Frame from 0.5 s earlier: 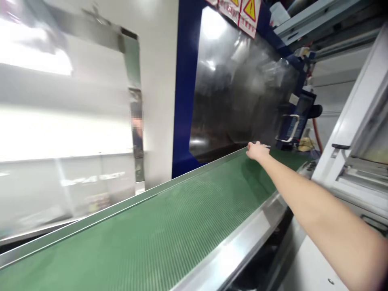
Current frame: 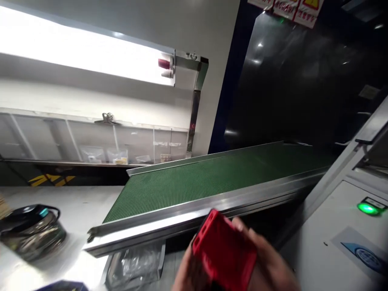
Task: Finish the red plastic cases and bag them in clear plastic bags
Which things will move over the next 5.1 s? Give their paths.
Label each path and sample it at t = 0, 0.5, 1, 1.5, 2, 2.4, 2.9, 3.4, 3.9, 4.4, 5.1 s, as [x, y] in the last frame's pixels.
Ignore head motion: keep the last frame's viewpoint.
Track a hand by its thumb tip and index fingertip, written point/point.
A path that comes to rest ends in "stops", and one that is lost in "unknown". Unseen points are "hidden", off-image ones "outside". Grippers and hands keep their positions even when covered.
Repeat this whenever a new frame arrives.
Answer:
red plastic case with black rim: [224, 252] outside outside outside outside outside outside outside outside outside outside
right hand: [248, 228]/[232, 230] outside outside outside outside outside outside outside outside outside outside

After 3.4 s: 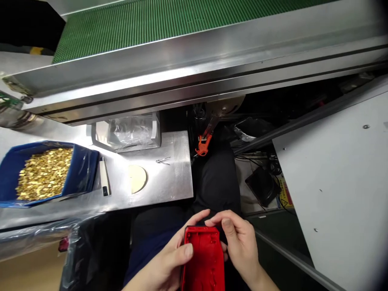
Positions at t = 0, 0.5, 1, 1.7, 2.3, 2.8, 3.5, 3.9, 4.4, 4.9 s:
red plastic case with black rim: [203, 260] [175, 274] [167, 274] [181, 268] [187, 269] [185, 274] [179, 280] [170, 284] [180, 235] [194, 229]
metal nail clipper: [163, 160] [163, 160] [178, 177] [177, 244] [183, 237] [175, 242] [188, 188] [168, 170] stops
left hand: [194, 250]/[209, 216] outside/[187, 230] [134, 283]/[177, 225] [175, 283]/[184, 219] [167, 258]/[189, 223] [165, 266]/[191, 223] [155, 268]/[188, 225] outside/[185, 233] [167, 212]/[182, 204] [181, 205]/[191, 193]
right hand: [224, 219]/[214, 224] [171, 171]/[169, 164] [175, 184]/[177, 181] [182, 251]/[176, 244] [195, 243]/[184, 235] [190, 246]/[177, 238] [190, 194]/[189, 185] [166, 176]/[169, 167] [191, 261]/[184, 254] [200, 252]/[199, 256]

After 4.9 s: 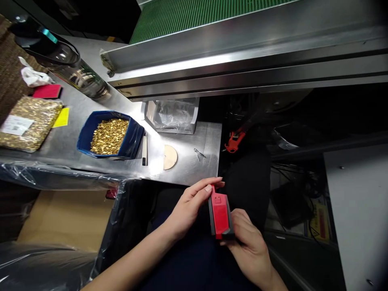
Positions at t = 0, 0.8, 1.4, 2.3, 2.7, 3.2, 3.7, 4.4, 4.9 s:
red plastic case with black rim: [220, 214] [234, 235] [231, 241] [230, 241] [229, 241] [228, 240] [230, 240] [232, 198] [228, 195]
left hand: [213, 187]/[222, 180] [207, 205]/[217, 195] [206, 219]/[204, 220] [206, 218]/[203, 217] [206, 217]/[201, 216] [206, 214]/[201, 216] [206, 210]/[203, 214] [192, 181]/[197, 189] [198, 189]/[198, 186]
right hand: [222, 237]/[221, 240] [240, 250]/[231, 258] [244, 257]/[238, 270] [241, 255]/[233, 266] [242, 255]/[232, 267] [241, 254]/[232, 268] [238, 255]/[225, 263] [253, 206]/[245, 203] [248, 195]/[242, 191]

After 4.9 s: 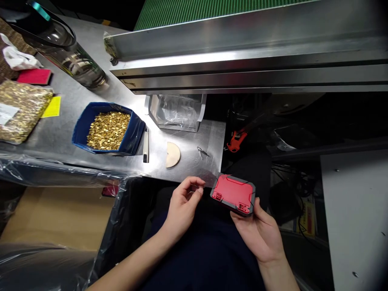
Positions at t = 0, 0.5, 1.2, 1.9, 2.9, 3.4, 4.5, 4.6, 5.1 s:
red plastic case with black rim: [233, 194] [227, 195] [169, 214] [151, 222] [184, 214] [178, 245] [180, 215] stops
beige half-round pad: [173, 154] [173, 154] [173, 154] [173, 154] [173, 154] [173, 154] [185, 214] [189, 212] [187, 210]
left hand: [205, 188]/[204, 185] [195, 183]/[199, 182] [152, 184]/[183, 183] [130, 192]/[166, 190] [145, 197]/[175, 187] [164, 229]/[188, 198] [171, 193]/[181, 192] stops
right hand: [254, 195]/[247, 190] [238, 209]/[232, 203] [189, 175]/[186, 173] [149, 181]/[151, 184] [203, 196]/[192, 201] [178, 203]/[179, 214] [189, 220]/[193, 219] [188, 219]/[193, 220] [190, 216]/[195, 217]

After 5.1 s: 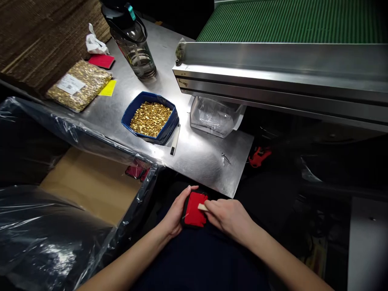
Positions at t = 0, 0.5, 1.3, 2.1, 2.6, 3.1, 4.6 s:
beige half-round pad: [202, 208] [198, 212] [203, 211] [203, 204] [198, 209] [206, 211] [202, 172]
left hand: [192, 187]/[199, 188] [192, 186]/[199, 188] [190, 186]/[198, 189] [191, 187]/[198, 191] [192, 186]/[199, 192] [194, 186]/[200, 195] [180, 193]/[189, 187]
right hand: [207, 214]/[210, 217] [204, 215]/[207, 216] [203, 214]/[208, 217] [205, 213]/[209, 215] [204, 212]/[209, 213] [205, 212]/[210, 214] [266, 164]/[257, 156]

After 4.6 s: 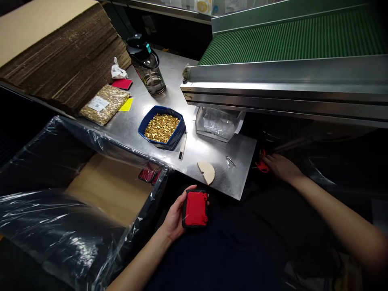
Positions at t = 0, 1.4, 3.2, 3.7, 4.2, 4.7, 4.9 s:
red plastic case with black rim: [195, 209] [201, 213] [216, 179] [223, 174] stops
metal nail clipper: [230, 161] [230, 161] [230, 161] [229, 157] [240, 147] [251, 142] [251, 142]
orange air blow gun: [263, 164] [238, 226] [261, 159] [274, 155] stops
small clear plastic bag: hidden hidden hidden hidden [219, 116] [220, 121] [222, 135]
left hand: [188, 192]/[196, 187] [201, 209]/[202, 192] [209, 167]/[209, 164] [219, 171]/[212, 162] [225, 136]/[224, 130] [216, 124]/[214, 130] [217, 135]/[214, 142]
right hand: [271, 165]/[261, 158] [253, 234]/[254, 233] [255, 162]/[256, 152] [234, 158]/[234, 157] [246, 158]/[242, 157] [241, 154]/[240, 151] [223, 145]/[232, 132]

